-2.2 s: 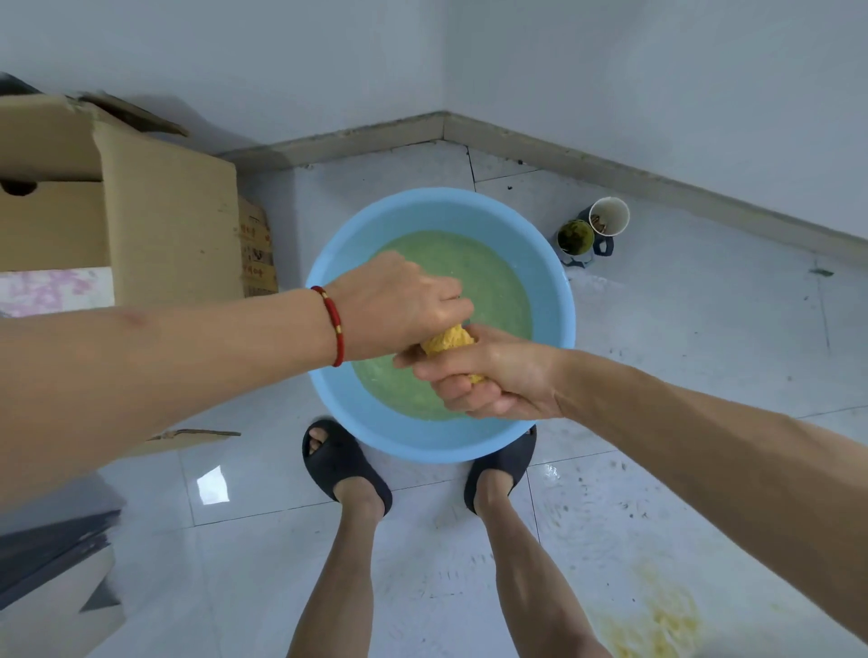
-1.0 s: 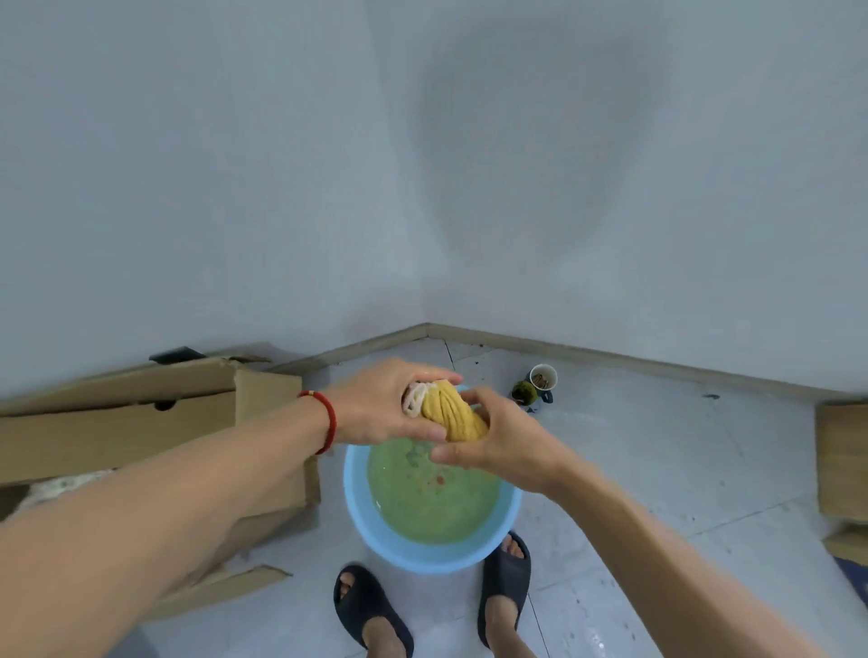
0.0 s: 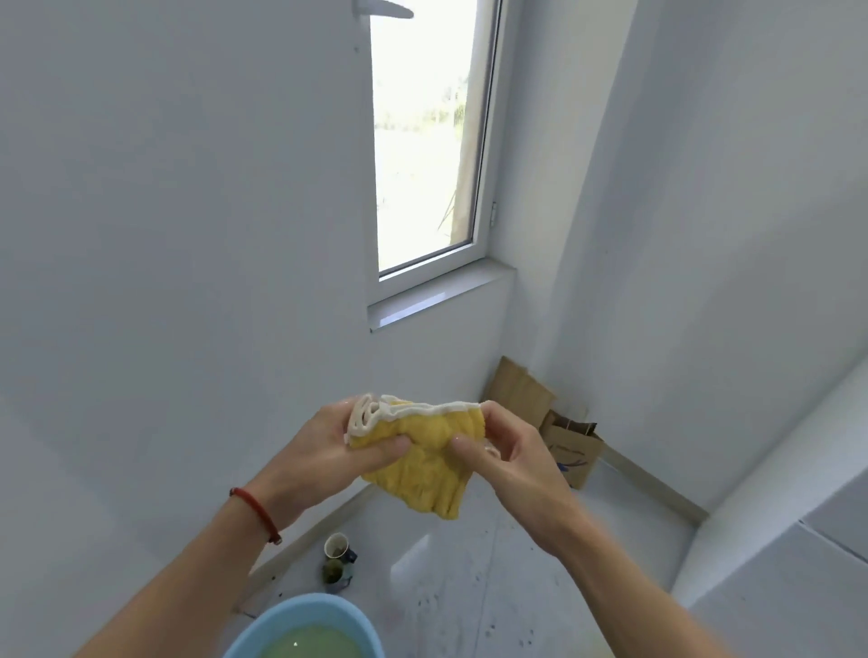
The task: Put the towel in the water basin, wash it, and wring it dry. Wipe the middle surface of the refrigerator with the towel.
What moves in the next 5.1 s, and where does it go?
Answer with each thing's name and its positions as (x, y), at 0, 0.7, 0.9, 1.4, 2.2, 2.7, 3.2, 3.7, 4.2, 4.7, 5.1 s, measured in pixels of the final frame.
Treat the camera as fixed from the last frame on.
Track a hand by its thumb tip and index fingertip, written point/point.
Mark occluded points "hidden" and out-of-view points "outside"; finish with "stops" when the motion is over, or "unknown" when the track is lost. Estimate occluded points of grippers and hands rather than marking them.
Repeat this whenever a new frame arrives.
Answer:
yellow towel with white trim: (422, 452) outside outside outside outside outside outside outside outside outside outside
left hand: (409, 438)/(409, 422) outside outside outside outside outside outside outside outside outside outside
right hand: (452, 438)/(449, 425) outside outside outside outside outside outside outside outside outside outside

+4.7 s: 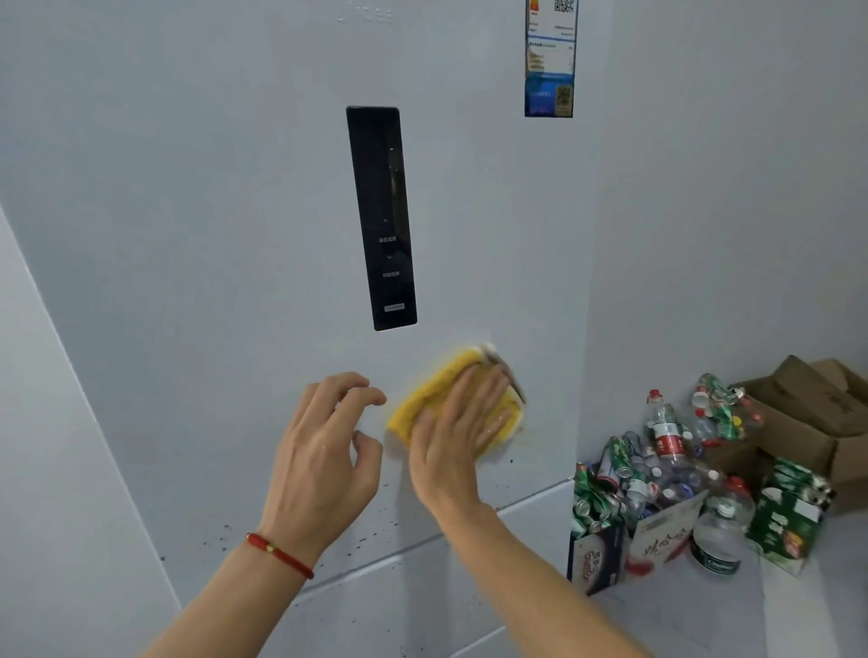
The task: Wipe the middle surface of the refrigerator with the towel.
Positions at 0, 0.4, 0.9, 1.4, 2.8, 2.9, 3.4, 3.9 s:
yellow towel with white trim: (457, 400) (543, 417) (176, 512) (382, 493) (312, 557) (355, 544) (450, 503) (454, 511)
left hand: (348, 431)/(374, 404) (225, 522)/(245, 490) (93, 567)/(74, 523) (57, 624)/(26, 566) outside/(12, 650) outside/(22, 655) (301, 583)/(318, 541) (361, 553)/(371, 513)
right hand: (436, 402)/(483, 370) (540, 398)/(579, 397) (157, 542)/(132, 492) (360, 480)/(416, 484) (333, 557)/(276, 559) (377, 547)/(320, 541) (448, 516)/(428, 482) (429, 519)/(480, 486)

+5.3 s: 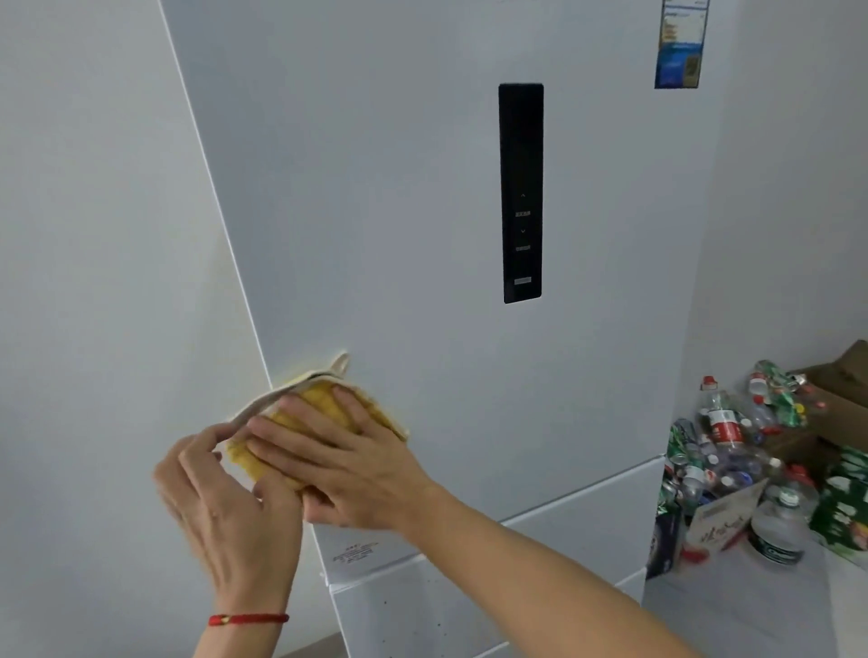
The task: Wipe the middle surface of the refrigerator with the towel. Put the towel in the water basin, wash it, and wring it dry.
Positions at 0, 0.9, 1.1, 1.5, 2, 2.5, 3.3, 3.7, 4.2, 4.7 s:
yellow towel with white trim: (312, 427) (364, 542) (261, 603) outside hidden hidden hidden hidden hidden hidden
left hand: (260, 480)/(233, 430) outside/(147, 620) outside outside unknown
right hand: (300, 473)/(265, 429) (329, 553)/(391, 538) (235, 618)/(290, 557) outside unknown

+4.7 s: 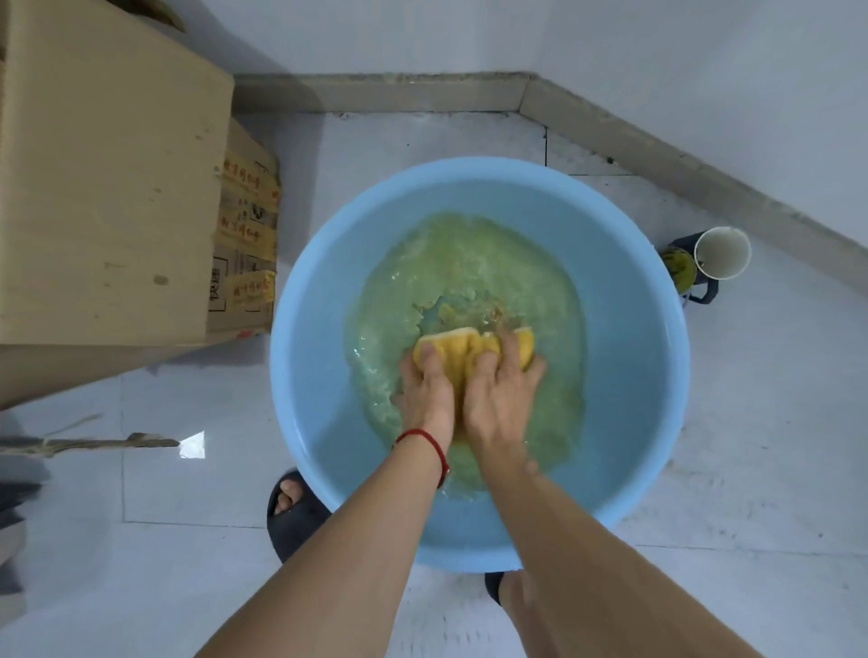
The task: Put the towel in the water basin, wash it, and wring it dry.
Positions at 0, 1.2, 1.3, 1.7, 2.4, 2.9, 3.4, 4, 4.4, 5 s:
yellow towel with white trim: (467, 360) (444, 382) (452, 373) (445, 356) (533, 432) (539, 461) (724, 633) (486, 429) (548, 554) (486, 426)
left hand: (424, 337)/(427, 345) (399, 357)/(384, 366) (401, 350)/(394, 358) (414, 344)/(445, 383) (607, 449)/(603, 422) (448, 571)/(525, 320) (594, 524)/(750, 540) (440, 513)/(441, 488) (456, 405)/(514, 409) (439, 522)/(416, 465)
right hand: (490, 352)/(492, 324) (489, 321)/(508, 313) (491, 341)/(507, 318) (451, 315)/(444, 346) (469, 496)/(511, 353) (657, 497)/(585, 339) outside/(482, 476) (506, 458)/(496, 398) (586, 492)/(348, 518) (493, 445)/(499, 399)

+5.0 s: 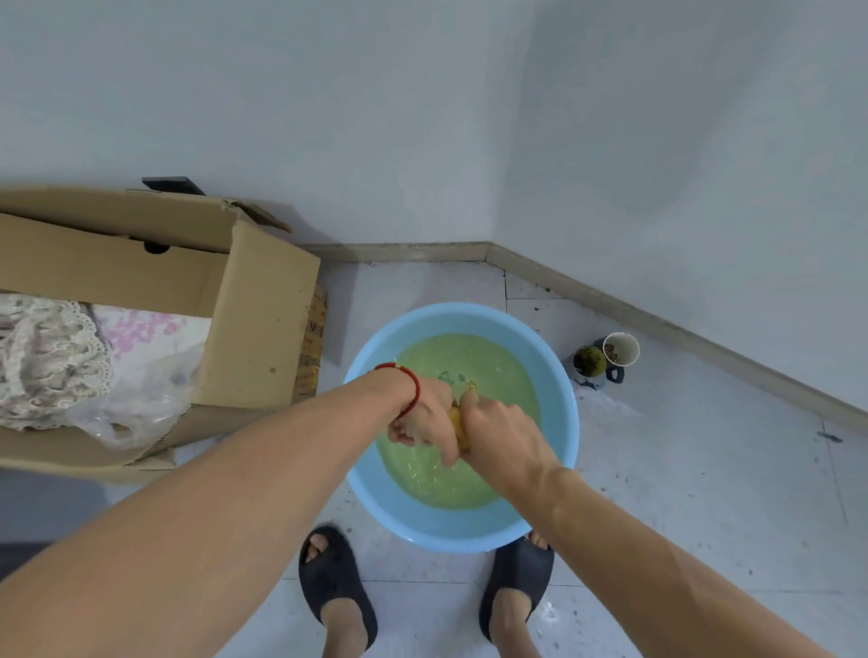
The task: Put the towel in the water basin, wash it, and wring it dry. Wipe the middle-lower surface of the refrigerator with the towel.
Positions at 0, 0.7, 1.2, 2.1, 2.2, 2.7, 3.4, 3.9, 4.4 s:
left hand: (440, 462)/(430, 439) (440, 403)/(448, 410) (450, 416)/(456, 413) unknown
right hand: (464, 434)/(466, 414) (450, 467)/(457, 462) (471, 421)/(472, 398) unknown

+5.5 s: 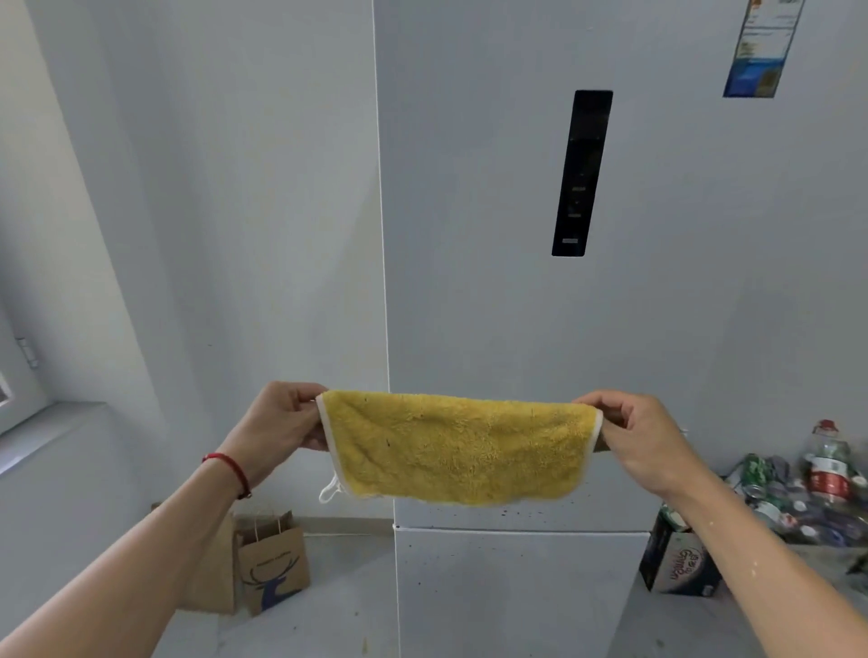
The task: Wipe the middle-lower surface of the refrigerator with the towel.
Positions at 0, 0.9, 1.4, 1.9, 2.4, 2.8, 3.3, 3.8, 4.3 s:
yellow towel with white trim: (460, 446) (478, 601) (454, 558) (546, 469) (441, 446) (427, 445) (471, 464) (496, 448) (599, 454)
left hand: (330, 405)/(346, 416) (442, 519)/(454, 550) (457, 541)/(471, 541) (380, 456)/(387, 446) (387, 418)/(395, 428) (387, 421)/(398, 423) (390, 419)/(393, 428) (432, 457)/(427, 433) (531, 464)/(543, 434)
right hand: (577, 416)/(564, 417) (515, 515)/(501, 515) (501, 540)/(478, 567) (544, 465)/(540, 452) (431, 461)/(428, 437) (410, 455)/(403, 442) (451, 471)/(458, 444) (469, 460)/(473, 430) (571, 456)/(593, 429)

